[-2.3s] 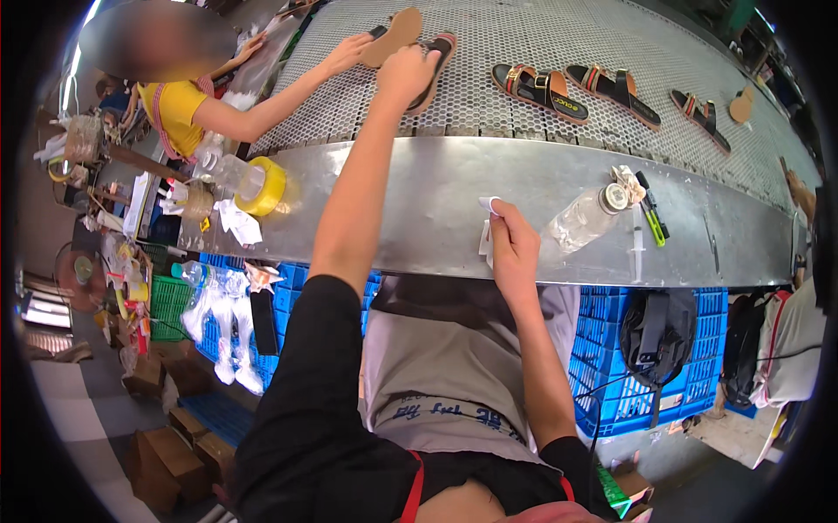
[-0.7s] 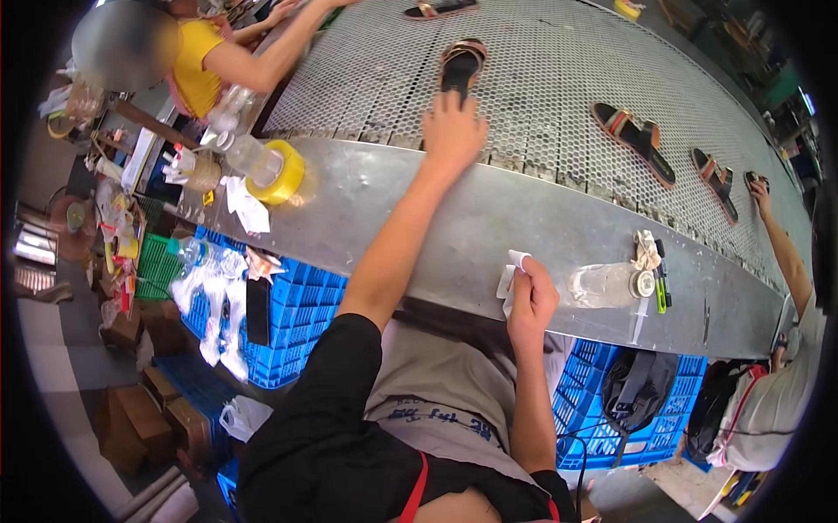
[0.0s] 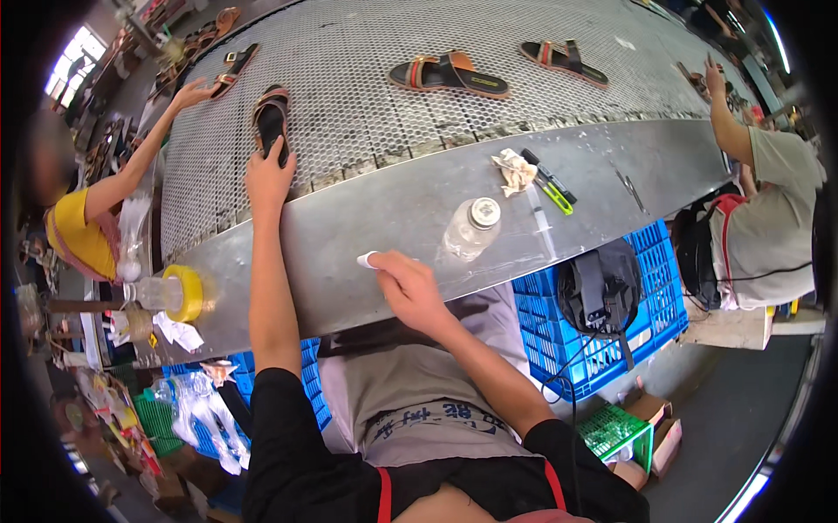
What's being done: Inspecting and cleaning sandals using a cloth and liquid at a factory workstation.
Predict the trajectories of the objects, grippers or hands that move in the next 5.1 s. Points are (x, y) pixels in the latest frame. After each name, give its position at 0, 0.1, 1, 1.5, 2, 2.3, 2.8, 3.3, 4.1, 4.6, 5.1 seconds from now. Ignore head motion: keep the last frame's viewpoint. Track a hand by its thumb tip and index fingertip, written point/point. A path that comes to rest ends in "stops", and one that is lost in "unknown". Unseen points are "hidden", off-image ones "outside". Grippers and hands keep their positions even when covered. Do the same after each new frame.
black sandal with striped strap: (271, 124) (271, 124) (267, 129) (259, 103) stops
black sandal with striped strap: hidden hidden hidden hidden (686, 60) (686, 60) (686, 60) (686, 60) (434, 39) (374, 156) (341, 208)
small white cloth: (368, 260) (368, 260) (377, 269) (367, 262) (372, 274) (376, 270) (384, 314) (395, 255) (393, 267) (392, 273) (406, 271)
left hand: (295, 155)/(281, 137) (294, 154)/(279, 135) (300, 155)/(281, 137) (318, 106)/(309, 90) (432, 100)/(421, 59) (377, 154)/(385, 149) (374, 331)/(378, 310) (411, 338)/(404, 309) (442, 36)/(447, 28) (355, 223)/(394, 185) (337, 291)/(353, 261)
right hand: (387, 269)/(375, 257) (385, 271)/(373, 259) (388, 269)/(376, 259) (377, 278)/(365, 263) (369, 288)/(362, 268) (374, 285)/(376, 258) (392, 354)/(379, 317) (402, 265)/(385, 257) (391, 301)/(383, 287) (401, 283)/(394, 273) (410, 276)/(406, 266)

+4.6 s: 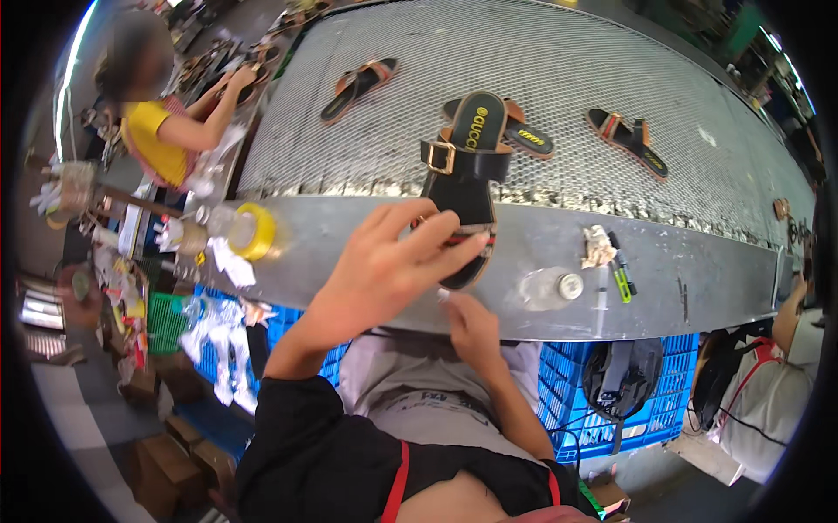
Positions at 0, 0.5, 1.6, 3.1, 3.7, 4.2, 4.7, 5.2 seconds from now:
black sandal with striped strap: (466, 186) (410, 230) (400, 245) (334, 334) (342, 335) (358, 340) (379, 319) (378, 317)
small white cloth: (445, 295) (458, 298) (461, 299) (429, 333) (444, 346) (445, 373) (445, 400) (445, 403)
left hand: (435, 255)/(482, 238) (393, 299)/(418, 279) (412, 319)/(416, 293) (298, 285)/(306, 262) (283, 259)/(332, 221) (284, 249)/(357, 207) (334, 214)/(392, 183) (342, 216)/(399, 191)
right hand: (450, 308)/(447, 297) (460, 304)/(460, 294) (459, 302)/(459, 291) (418, 351)/(416, 325) (420, 368)/(431, 341) (434, 364)/(447, 330) (449, 343)/(448, 307) (458, 348)/(444, 319)

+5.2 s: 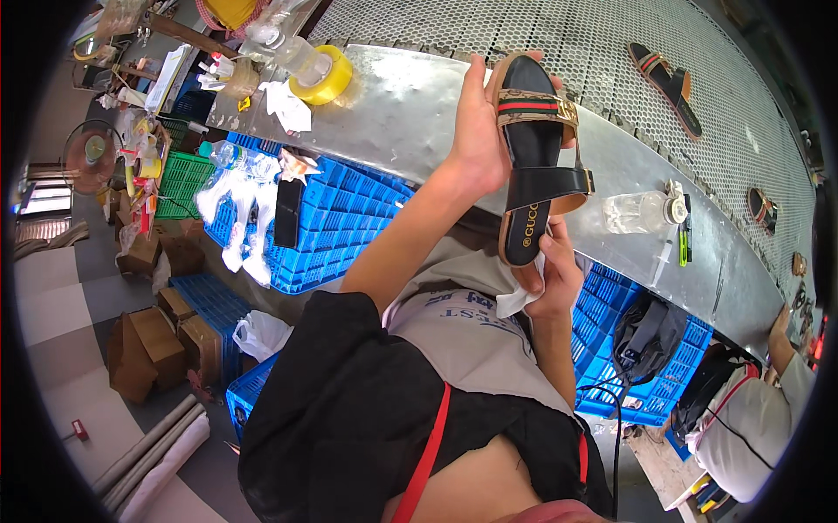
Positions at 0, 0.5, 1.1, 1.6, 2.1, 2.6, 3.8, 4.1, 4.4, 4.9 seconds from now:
black sandal with striped strap: (536, 154) (525, 154) (513, 146) (507, 75) outside outside stops
black sandal with striped strap: (666, 88) (666, 88) (666, 88) (666, 88) (666, 88) (666, 88) (666, 88) (666, 88) (638, 61) (549, 163)
small white cloth: (515, 299) (519, 300) (510, 299) (551, 234) (578, 229) (591, 241) (703, 259) (706, 275) (709, 293) (595, 250)
clear plastic bottle: (643, 212) (643, 212) (643, 212) (643, 212) (643, 212) (643, 212) (675, 227) (676, 229) stops
left hand: (474, 58)/(542, 58) (490, 72)/(532, 73) (481, 77)/(523, 84) (470, 23)/(466, 23) (452, 15)/(458, 21) (548, 134)/(532, 154) (562, 149)/(545, 170) (629, 69)/(617, 68) (626, 55)/(612, 45) (514, 139)/(537, 129)
right hand: (550, 239)/(537, 206) (542, 251)/(526, 228) (521, 240)/(518, 218) (545, 230)/(546, 222) (573, 223)/(576, 217) (576, 244)/(591, 230) (704, 236)/(714, 238) (680, 230)/(697, 230) (692, 268)/(711, 274) (585, 256)/(584, 238)

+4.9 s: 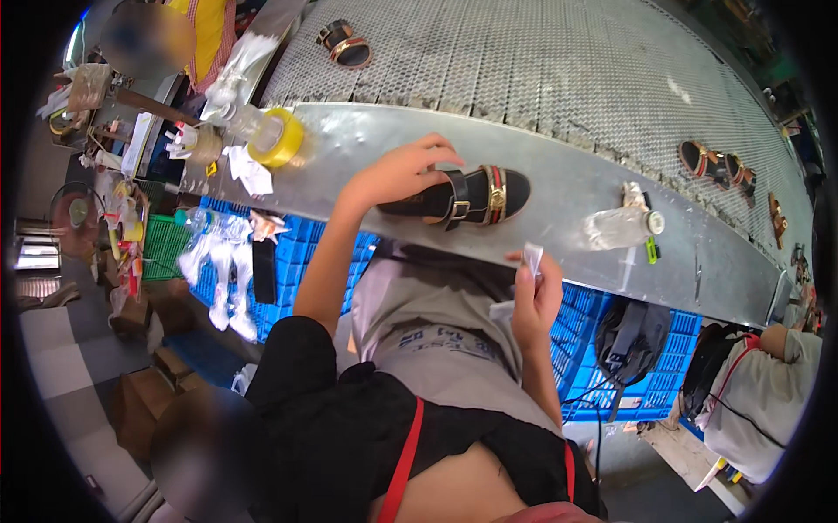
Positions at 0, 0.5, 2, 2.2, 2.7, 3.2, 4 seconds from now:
black sandal with striped strap: (456, 196) (457, 196) (422, 271) (418, 272) (398, 286) (438, 295) (431, 343)
small white cloth: (530, 264) (539, 225) (547, 230) (549, 230) (546, 230) (523, 254) (545, 202)
left hand: (438, 175)/(458, 161) (416, 188)/(417, 158) (393, 159)/(430, 180) (393, 159)/(437, 178) (388, 166)/(454, 194) (419, 182)/(471, 195) (445, 273)/(468, 269)
right hand: (520, 271)/(517, 255) (536, 232)/(539, 218) (548, 226)/(545, 213) (548, 228)/(545, 214) (546, 229)/(543, 214) (530, 251)/(522, 236) (522, 245)/(530, 239)

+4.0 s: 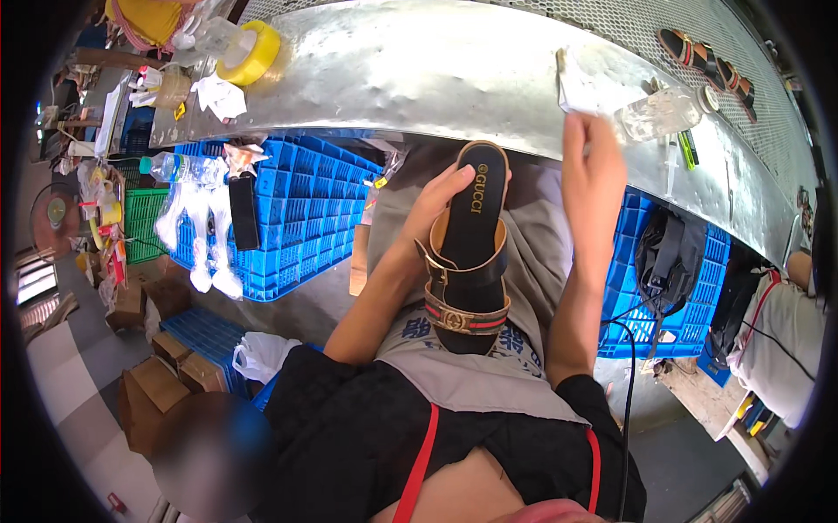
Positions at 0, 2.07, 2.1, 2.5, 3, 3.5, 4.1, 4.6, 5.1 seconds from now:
black sandal with striped strap: (469, 251) (467, 223) (465, 219) (447, 171) (479, 186) (435, 123) outside outside hidden
left hand: (473, 165)/(499, 164) (513, 144)/(538, 139) (515, 141)/(537, 138) (446, 60)/(476, 66) (418, 94)/(431, 91) (341, 30)/(351, 43) (471, 93)/(468, 65) (471, 90)/(469, 62) (456, 84)/(459, 60)
right hand: (568, 127)/(572, 124) (516, 170)/(509, 133) (515, 167)/(508, 130) (478, 193)/(466, 166) (529, 255)/(530, 202) (523, 254)/(517, 219) (512, 269)/(507, 252) (658, 316)/(639, 307) (653, 309)/(647, 299)

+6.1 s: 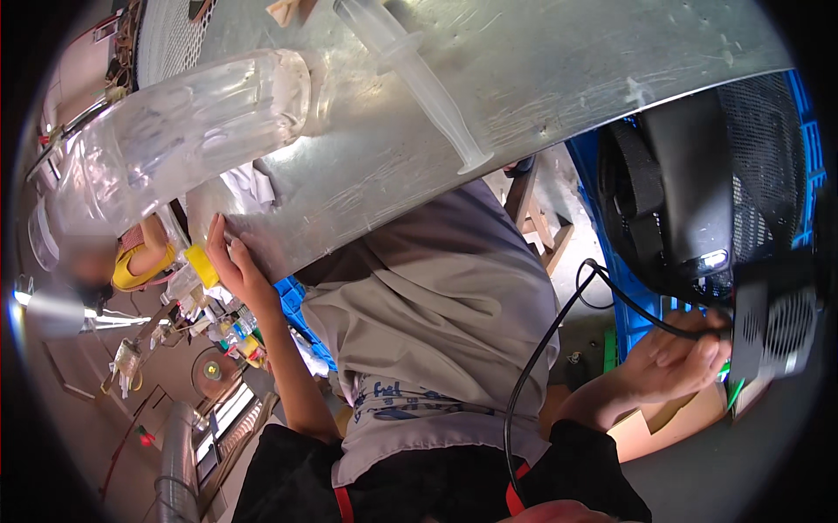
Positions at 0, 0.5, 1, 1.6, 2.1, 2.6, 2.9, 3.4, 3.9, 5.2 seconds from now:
black sandal with striped strap: hidden hidden hidden hidden outside hidden (208, 386) (240, 395) (234, 403) (242, 342)
small black device with fan and cable: (773, 320) (765, 221) (769, 210) hidden hidden hidden hidden hidden hidden hidden
left hand: (233, 243)/(220, 219) (241, 239)/(226, 216) (250, 235)/(232, 212) (259, 233)/(237, 213) (262, 231)/(239, 210) (156, 390)/(126, 330) (198, 341)/(185, 319) (182, 302)/(188, 283) (189, 307)/(196, 295) (189, 262)/(190, 218)
right hand: (714, 348)/(713, 308) (742, 273)/(726, 237) (727, 337)/(727, 306) unknown

